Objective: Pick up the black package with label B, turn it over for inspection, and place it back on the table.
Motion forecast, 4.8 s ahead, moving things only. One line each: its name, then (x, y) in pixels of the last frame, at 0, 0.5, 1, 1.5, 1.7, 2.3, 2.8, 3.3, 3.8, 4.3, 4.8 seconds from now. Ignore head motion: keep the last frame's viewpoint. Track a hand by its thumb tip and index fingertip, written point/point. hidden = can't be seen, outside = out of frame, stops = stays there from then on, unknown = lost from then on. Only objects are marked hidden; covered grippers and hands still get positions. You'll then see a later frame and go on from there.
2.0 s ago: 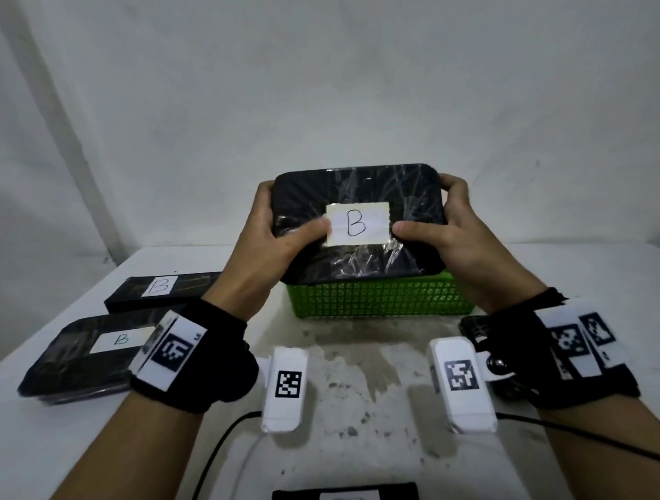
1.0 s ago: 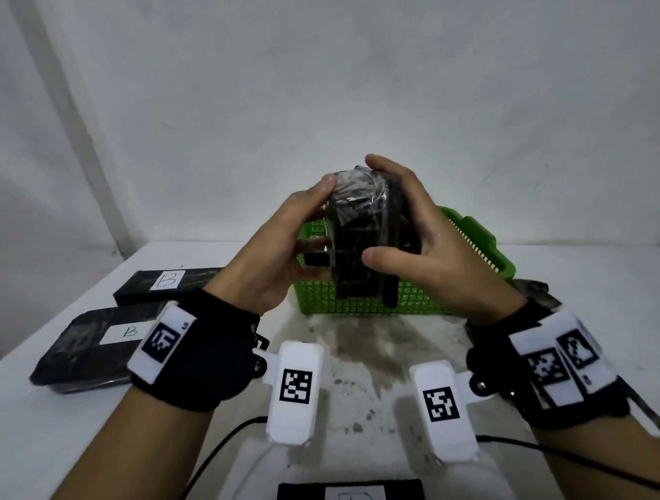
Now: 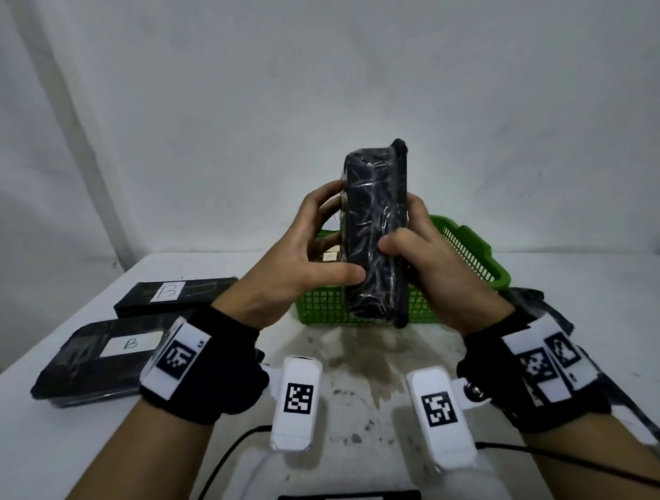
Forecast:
large black wrapped package with label B: (374, 233) (385, 215) (373, 219) (356, 205) (354, 212) (379, 204) (378, 204) (336, 202) (115, 293) (85, 420) (98, 433)
left hand: (367, 274)/(351, 185) (373, 283)/(341, 163) (371, 256)/(352, 167) (368, 275)/(348, 190) (335, 206)/(349, 210) (349, 229)/(345, 175) (365, 253)/(349, 177) (271, 197)/(285, 197) outside (12, 427)/outside (47, 397)/(8, 364)
right hand: (377, 243)/(374, 193) (435, 162)/(407, 138) (387, 227)/(394, 157) (390, 190)/(394, 134) (385, 205)/(391, 148) (420, 170)/(377, 171) (373, 207)/(366, 186) (381, 193)/(379, 150) (200, 267)/(206, 250) (116, 386)/(129, 392) (131, 414)/(180, 361)

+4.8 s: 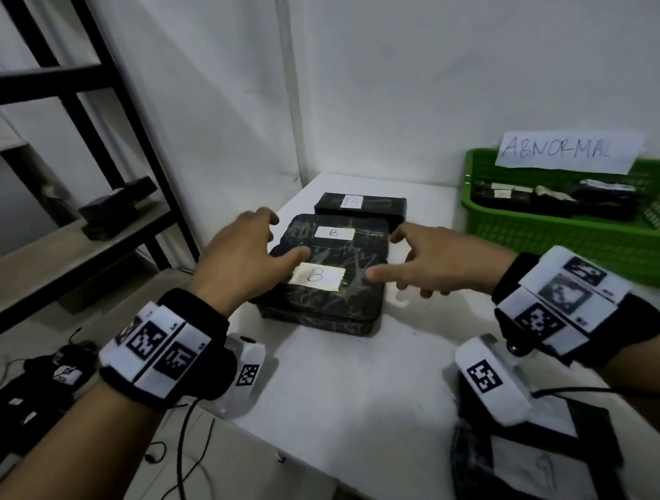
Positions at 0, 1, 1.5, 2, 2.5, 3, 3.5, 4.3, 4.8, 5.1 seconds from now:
large black wrapped package with label B: (323, 286) (308, 280) stops
small thick black wrapped package with label B: (534, 471) (533, 342) (588, 265) (639, 148) (640, 142) (648, 145) (644, 154) (646, 152) outside outside
left hand: (311, 249)/(281, 224) (520, 352)/(515, 313) (584, 281)/(575, 238) (612, 151)/(580, 146) (611, 145)/(607, 139) (632, 132)/(611, 135) (628, 150)/(602, 141) (611, 156)/(603, 121) (637, 111)/(617, 130) (611, 137)/(600, 132)
right hand: (364, 273)/(386, 249) (558, 326)/(558, 300) (605, 280)/(624, 229) (638, 156)/(657, 134) (645, 138)/(657, 112) (646, 150)/outside (656, 138)/outside (643, 158)/(647, 140) outside outside

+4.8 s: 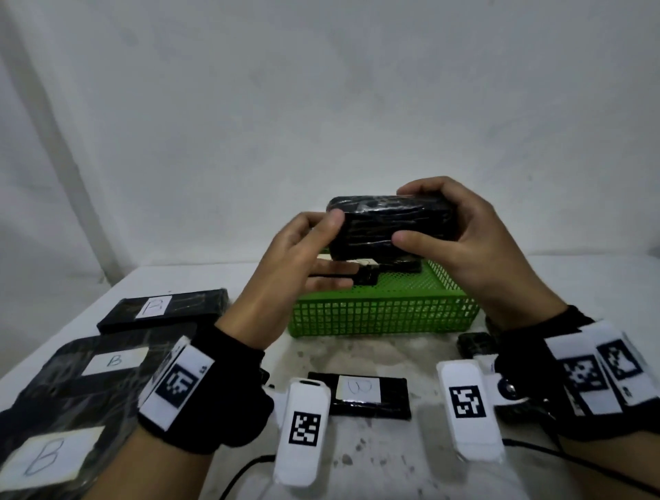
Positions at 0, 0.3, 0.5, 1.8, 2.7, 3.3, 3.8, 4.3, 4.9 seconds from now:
small thick black wrapped package with label B: (391, 227) (383, 225) (380, 234) (357, 244) (381, 245) (369, 244) (374, 250) (373, 244) (359, 260)
left hand: (343, 212)/(350, 221) (343, 229)/(336, 225) (355, 234)/(342, 226) (336, 229)/(340, 214) (348, 206)/(365, 227) (365, 245)/(360, 228) (370, 270)/(359, 217) (357, 268)/(367, 210) (352, 231)/(348, 232)
right hand: (393, 237)/(401, 200) (396, 215)/(392, 208) (388, 232)/(388, 212) (371, 240)/(379, 214) (372, 271)/(379, 190) (368, 240)/(375, 194) (372, 253)/(377, 197) (383, 256)/(361, 204) (358, 296)/(362, 203)

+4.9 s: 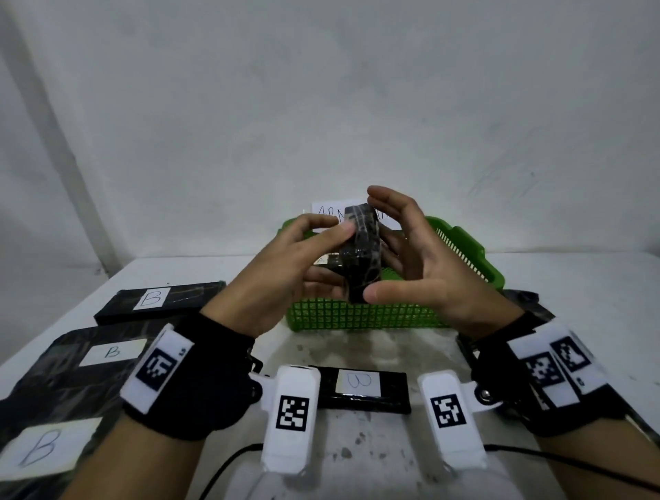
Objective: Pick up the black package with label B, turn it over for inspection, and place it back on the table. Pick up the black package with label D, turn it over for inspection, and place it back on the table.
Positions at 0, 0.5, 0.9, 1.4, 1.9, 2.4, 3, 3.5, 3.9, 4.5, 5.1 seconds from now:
small thick black wrapped package with label B: (362, 252) (373, 250) (371, 237) (345, 226) (203, 303) (197, 360) (202, 357) stops
thin flat black package with white label: (359, 390) (359, 390) (359, 390) (359, 390) (359, 390) (359, 390) (359, 390) (371, 377) (372, 328) (365, 352) (370, 356)
left hand: (355, 223)/(350, 224) (380, 274)/(362, 199) (364, 272)/(373, 192) (334, 239)/(335, 171) (194, 273)/(220, 272) (137, 414)/(158, 351) (313, 352)/(304, 325) (340, 376)/(329, 360) (335, 321)/(339, 320) (340, 360)/(340, 341) (336, 334)/(345, 343)
right hand: (361, 289)/(365, 195) (375, 246)/(373, 213) (384, 222)/(359, 207) (378, 199)/(344, 211) (213, 390)/(235, 235) (214, 402)/(222, 339) (349, 368)/(358, 337) (409, 404)/(414, 366) (388, 338)/(381, 327) (377, 354)/(378, 349) (386, 350)/(387, 344)

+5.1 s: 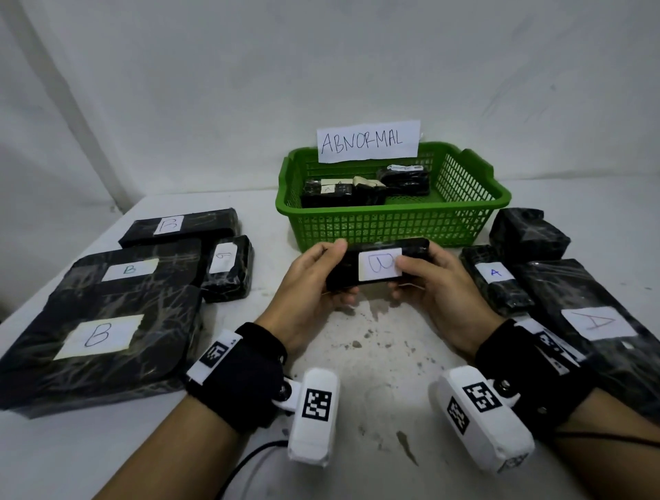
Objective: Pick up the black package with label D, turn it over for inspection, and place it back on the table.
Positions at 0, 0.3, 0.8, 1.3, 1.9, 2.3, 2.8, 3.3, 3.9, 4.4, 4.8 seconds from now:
thin flat black package with white label: (378, 265) (381, 223) (372, 159) (361, 148) (360, 157) (359, 139) (368, 138) (385, 152) (357, 171) (368, 170) (386, 165)
left hand: (346, 244)/(355, 254) (351, 194)/(360, 208) (341, 131)/(351, 146) (330, 144)/(332, 136) (343, 155)/(337, 128) (321, 122)/(335, 140) (346, 145)/(341, 118) (358, 167)/(357, 140) (367, 141)/(378, 151) (384, 142)/(379, 155) (397, 204)/(378, 163)
right hand: (393, 258)/(394, 254) (392, 199)/(389, 213) (379, 132)/(375, 141) (376, 137)/(385, 131) (372, 157)/(386, 129) (373, 132)/(379, 108) (378, 149)/(393, 122) (389, 161)/(410, 124) (373, 186)/(361, 113) (364, 210)/(369, 111) (377, 168)/(384, 109)

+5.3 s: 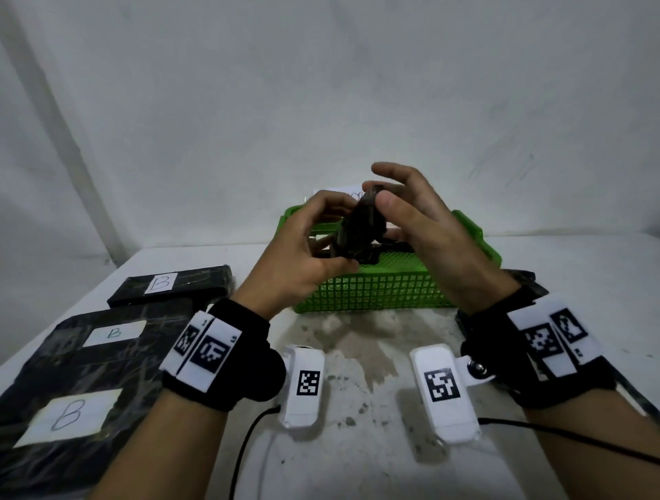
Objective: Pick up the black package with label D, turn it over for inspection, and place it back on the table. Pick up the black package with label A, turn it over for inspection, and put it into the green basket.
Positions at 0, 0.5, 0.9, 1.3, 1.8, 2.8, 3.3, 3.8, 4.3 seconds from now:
thin flat black package with white label: (362, 227) (377, 226) (369, 235) (372, 236) (354, 229) (222, 408) (200, 411) stops
left hand: (361, 265)/(357, 210) (369, 254)/(372, 200) (374, 242)/(374, 231) (370, 274)/(367, 247) (361, 267)/(356, 212) (187, 366)/(165, 379) (217, 336)/(204, 360) (472, 286)/(469, 312) (543, 357)/(477, 319)
right hand: (374, 195)/(367, 168) (371, 218)/(375, 182) (358, 251)/(379, 152) (364, 242)/(375, 182) (349, 235)/(344, 212) (211, 391)/(234, 378) (213, 359)/(253, 358) (505, 300)/(533, 309) (558, 356)/(580, 342)

